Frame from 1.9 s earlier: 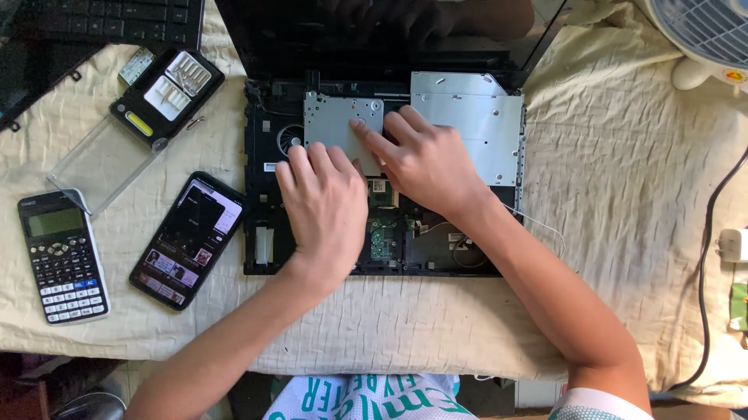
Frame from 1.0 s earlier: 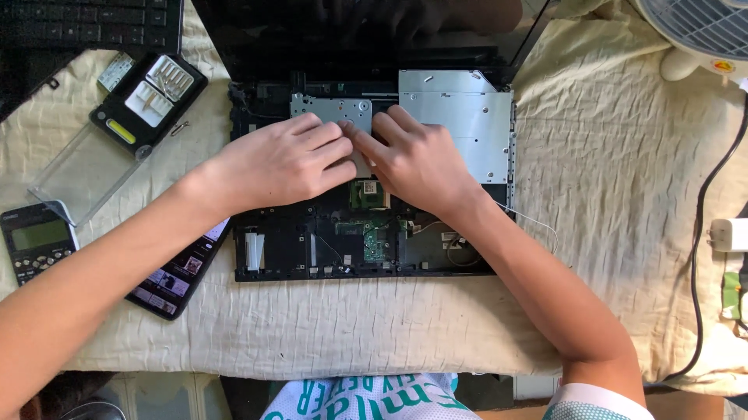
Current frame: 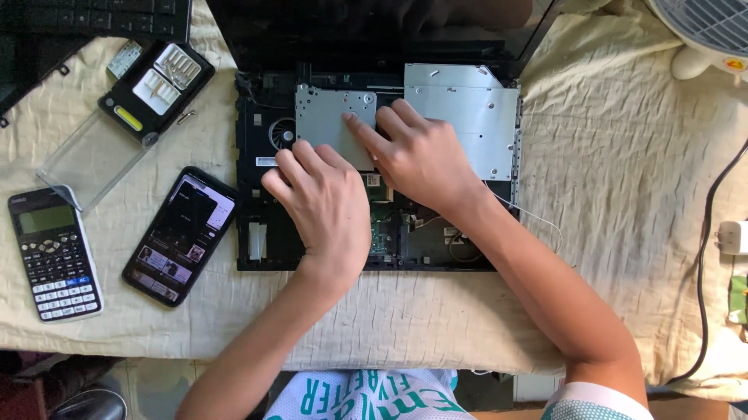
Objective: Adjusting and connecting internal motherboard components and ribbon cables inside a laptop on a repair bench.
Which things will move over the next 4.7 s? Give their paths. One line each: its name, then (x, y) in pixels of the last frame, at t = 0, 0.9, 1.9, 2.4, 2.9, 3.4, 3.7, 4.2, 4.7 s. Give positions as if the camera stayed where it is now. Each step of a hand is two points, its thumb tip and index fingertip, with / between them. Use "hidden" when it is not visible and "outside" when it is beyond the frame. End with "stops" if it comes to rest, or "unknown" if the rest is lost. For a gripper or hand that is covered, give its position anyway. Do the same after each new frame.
left hand: (314, 161)/(328, 175) (335, 165)/(329, 159) (331, 162)/(325, 172) (323, 161)/(323, 170) (333, 133)/(326, 131) (344, 147)/(327, 156) (345, 155)/(344, 151) (332, 165)/(327, 160) (283, 159)/(286, 133)

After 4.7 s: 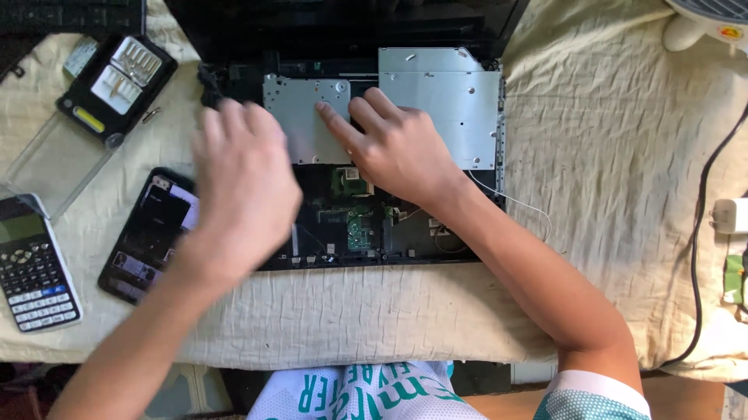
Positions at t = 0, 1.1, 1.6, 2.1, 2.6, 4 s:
small silver screwdriver: hidden hidden hidden hidden (233, 4) (255, 35)
left hand: (256, 158)/(258, 130) (147, 98)/(147, 81) (303, 141)/(264, 101) (316, 139)/(279, 93) (319, 141)/(279, 85) (320, 135)/(278, 85)
right hand: (353, 127)/(322, 105) (341, 128)/(322, 108) (332, 130)/(319, 108) (325, 123)/(318, 114) (212, 7)/(264, 34) (255, 60)/(272, 42)

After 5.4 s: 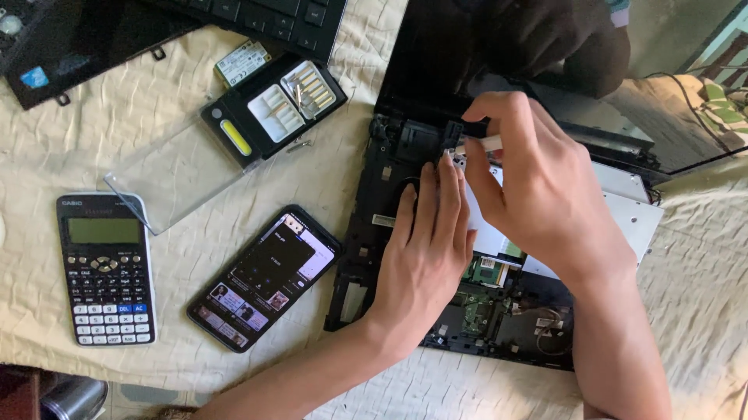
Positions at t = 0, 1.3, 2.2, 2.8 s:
small silver screwdriver: (483, 145) (479, 155) (670, 294) (670, 294)
left hand: (479, 224)/(457, 165) (476, 222)/(457, 168) (472, 221)/(454, 176) (486, 237)/(490, 201)
right hand: (471, 140)/(481, 122) (500, 162)/(470, 142) (628, 240)/(659, 190) (483, 226)/(512, 181)

